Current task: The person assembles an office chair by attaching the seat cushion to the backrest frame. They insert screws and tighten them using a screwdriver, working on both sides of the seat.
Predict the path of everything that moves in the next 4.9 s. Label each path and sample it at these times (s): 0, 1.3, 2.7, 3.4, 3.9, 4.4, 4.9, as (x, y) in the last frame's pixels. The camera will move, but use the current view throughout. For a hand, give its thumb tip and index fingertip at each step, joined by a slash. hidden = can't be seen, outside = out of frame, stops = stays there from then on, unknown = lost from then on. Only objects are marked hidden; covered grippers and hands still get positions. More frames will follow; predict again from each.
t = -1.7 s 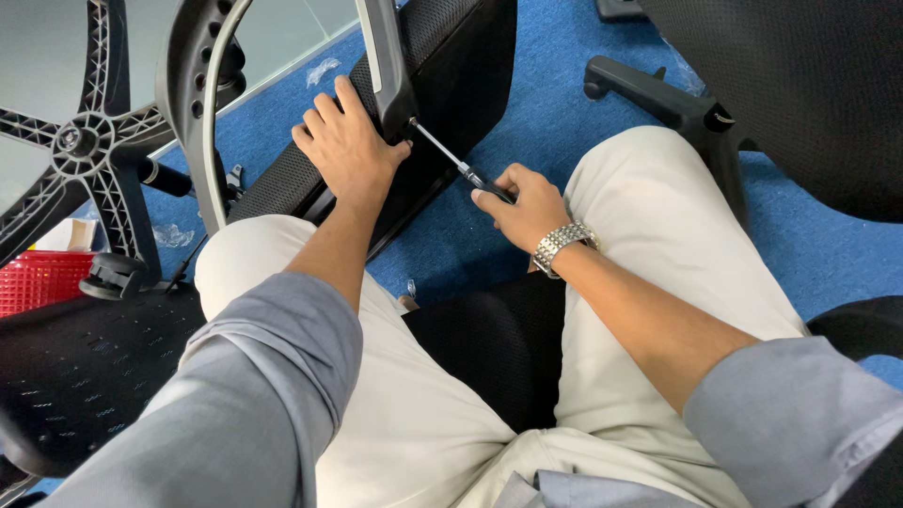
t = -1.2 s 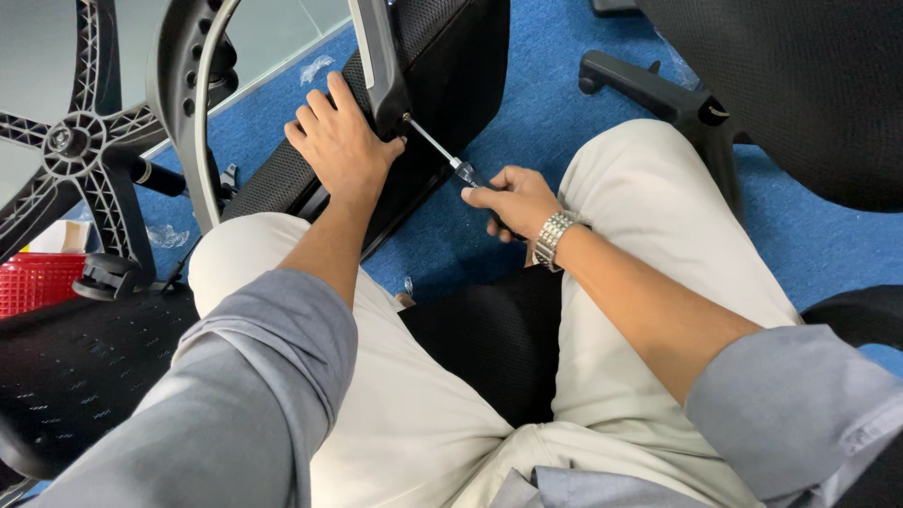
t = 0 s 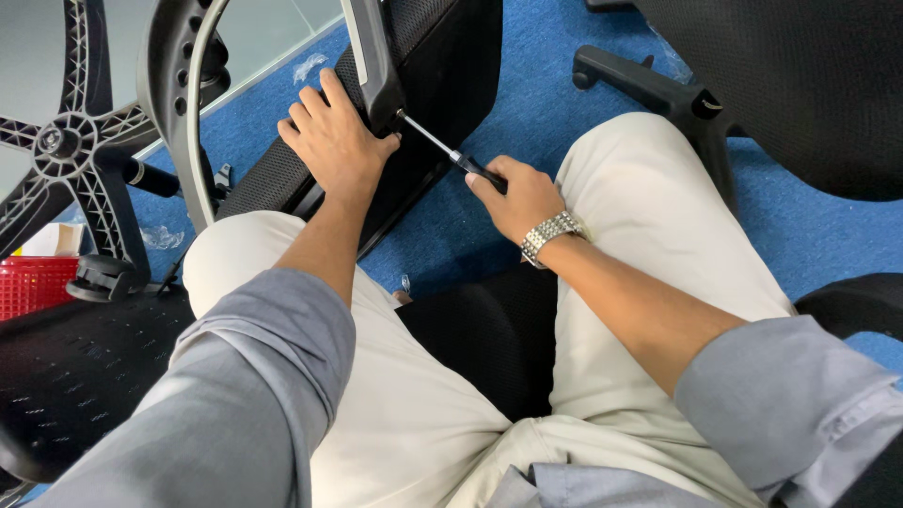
black seat cushion: (406, 104) (403, 105) (388, 111) (388, 112) (388, 109) stops
right hand: (465, 179)/(486, 192) (465, 179)/(475, 197) (469, 161)/(474, 188) (466, 170)/(477, 189) (471, 159)/(469, 188) (466, 176)/(483, 191) (467, 179)/(488, 185)

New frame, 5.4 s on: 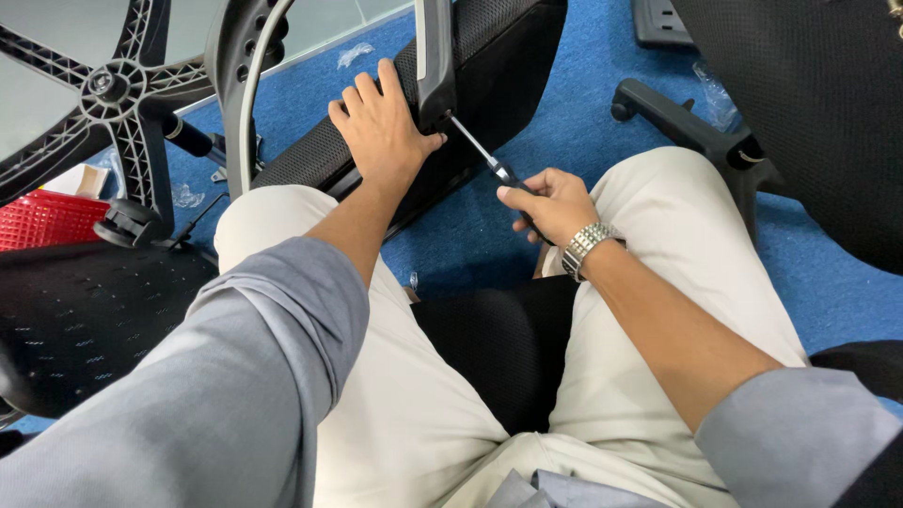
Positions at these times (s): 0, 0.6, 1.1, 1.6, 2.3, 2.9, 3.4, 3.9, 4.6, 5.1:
right hand: (502, 191)/(516, 197) (507, 180)/(522, 193) (508, 175)/(507, 196) (505, 183)/(507, 208) (510, 170)/(502, 194) (508, 171)/(502, 202) (501, 180)/(504, 203) (506, 180)/(515, 206) (506, 168)/(501, 203) (506, 172)/(504, 202)

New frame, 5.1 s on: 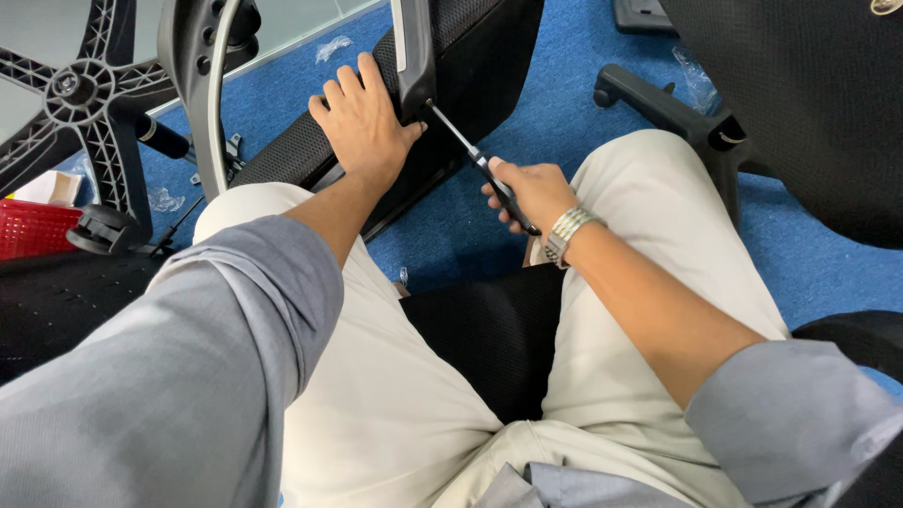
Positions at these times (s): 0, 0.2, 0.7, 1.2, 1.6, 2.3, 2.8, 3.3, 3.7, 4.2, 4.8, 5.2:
black seat cushion: (422, 95) (422, 96) (422, 94) (423, 95) (423, 94) (422, 91) (422, 95) (424, 97) (419, 96) (421, 95) (416, 122) (423, 111)
brass screw: (429, 102) (429, 103) (429, 101) (430, 103) (430, 104) (428, 100) (430, 104) (432, 100) (427, 96) (428, 100) (439, 109) (450, 103)
left hand: (420, 129)/(360, 63) (420, 130)/(362, 64) (419, 129)/(360, 63) (421, 130)/(360, 61) (421, 131)/(360, 61) (420, 128)/(359, 55) (423, 129)/(358, 46) (426, 118)/(378, 74) (420, 113)/(373, 73) (422, 122)/(374, 76) (417, 147)/(370, 63) (406, 152)/(366, 72)
right hand: (492, 165)/(491, 195) (486, 171)/(494, 187) (486, 159)/(494, 184) (497, 156)/(493, 183) (490, 176)/(508, 184) (485, 166)/(484, 192) (485, 175)/(500, 184) (492, 168)/(498, 147) (489, 154)/(483, 177) (492, 165)/(493, 183) (495, 175)/(516, 182) (509, 165)/(527, 175)

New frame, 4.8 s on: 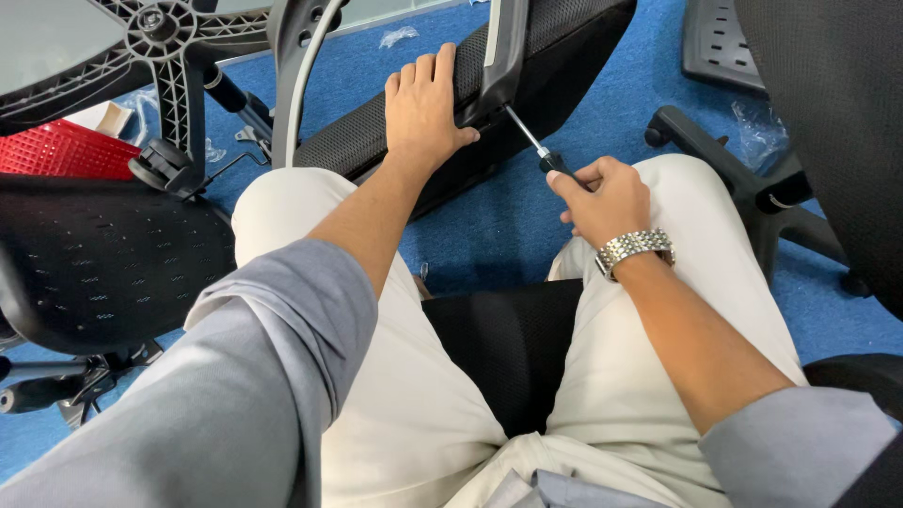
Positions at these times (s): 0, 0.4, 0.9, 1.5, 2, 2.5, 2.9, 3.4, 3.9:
black-handled screwdriver: (553, 165) (568, 161) (844, 102) outside outside outside outside hidden hidden
black seat cushion: (473, 113) (482, 103) (463, 101) (475, 84) (475, 84) (475, 84) (475, 84) (475, 84) (466, 107)
black and silver loop armrest: (303, 42) (303, 42) (303, 42) (303, 42) (303, 42) (303, 42) (303, 42) (412, 38) (385, 65)
brass screw: hidden outside outside outside (851, 4) outside (593, 106) (521, 126) hidden
left hand: (472, 137)/(447, 46) (461, 141)/(440, 54) (513, 139)/(487, 90) (536, 134)/(517, 131) (534, 141)/(517, 139) (534, 145)/(516, 141) (489, 137)/(471, 133) (388, 199)/(309, 130) (367, 201)/(308, 126)
right hand: (551, 179)/(569, 190) (568, 172)/(582, 185) (785, 139)/(808, 129) (893, 112)/outside (807, 38)/(825, 11) (729, 49)/(736, 44) (576, 125)/(578, 118) (534, 113)/(529, 110) (469, 73)/(531, 58)

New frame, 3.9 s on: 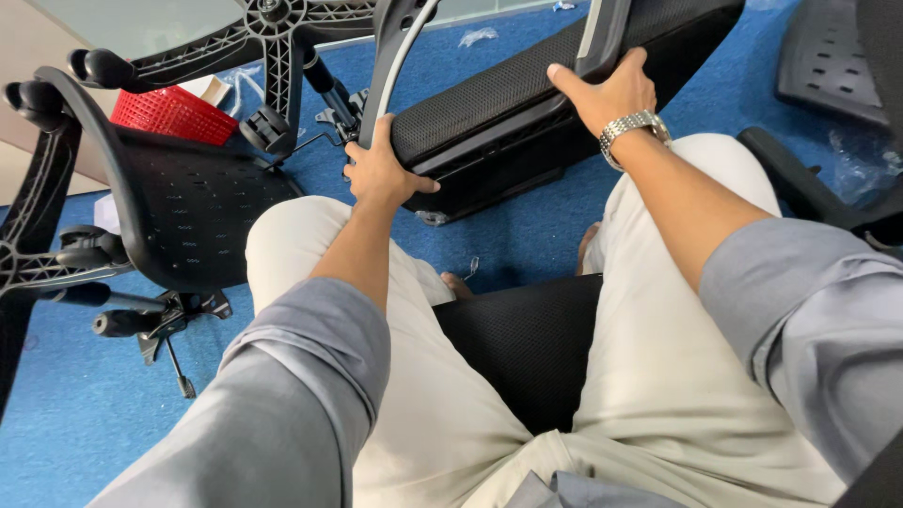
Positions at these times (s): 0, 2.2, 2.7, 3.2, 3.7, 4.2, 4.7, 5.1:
black seat cushion: (543, 110) (523, 128) (522, 135) (514, 131) (538, 98) (547, 77) stops
black and silver loop armrest: (480, 59) (452, 75) (472, 90) (480, 106) (488, 102) (471, 92) (477, 101) (472, 101)
brass screw: hidden hidden hidden hidden hidden hidden (480, 167) (439, 160)
left hand: (433, 193)/(387, 115) (470, 79)/(389, 60) (439, 66)/(428, 82) (438, 95)/(417, 96) (436, 116)/(410, 126) (431, 150)/(407, 144) stops

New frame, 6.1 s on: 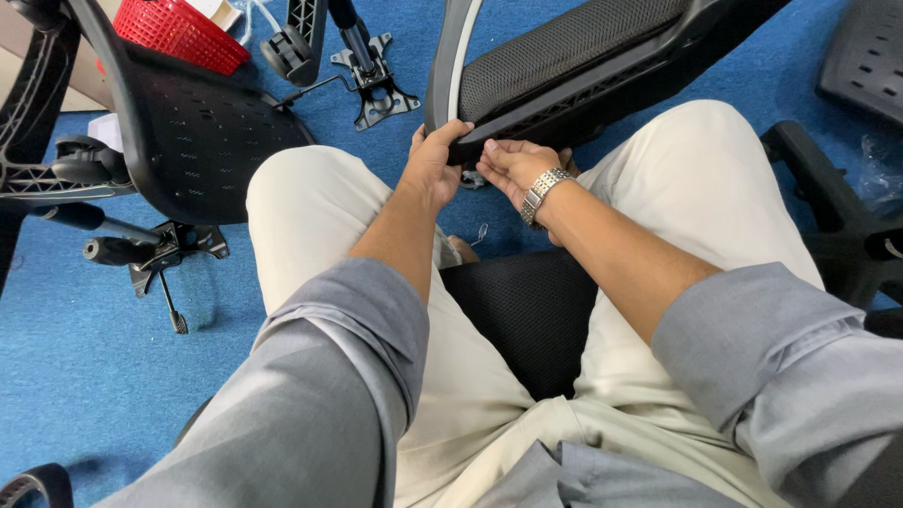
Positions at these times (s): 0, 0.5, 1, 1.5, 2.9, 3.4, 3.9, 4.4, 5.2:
left hand: (467, 125)/(438, 117) (466, 123)/(438, 116) (466, 121)/(439, 117) (468, 118)/(447, 116) (468, 123)/(461, 127) (467, 122)/(455, 128) (465, 118)/(446, 125) (467, 116)/(442, 127) (466, 125)/(452, 133)
right hand: (493, 141)/(491, 145) (493, 143)/(490, 146) (492, 138)/(492, 141) (493, 137)/(489, 147) (495, 139)/(493, 147) (495, 138)/(491, 147) (486, 141)/(491, 141) (487, 139)/(497, 141) (487, 155)/(500, 122)

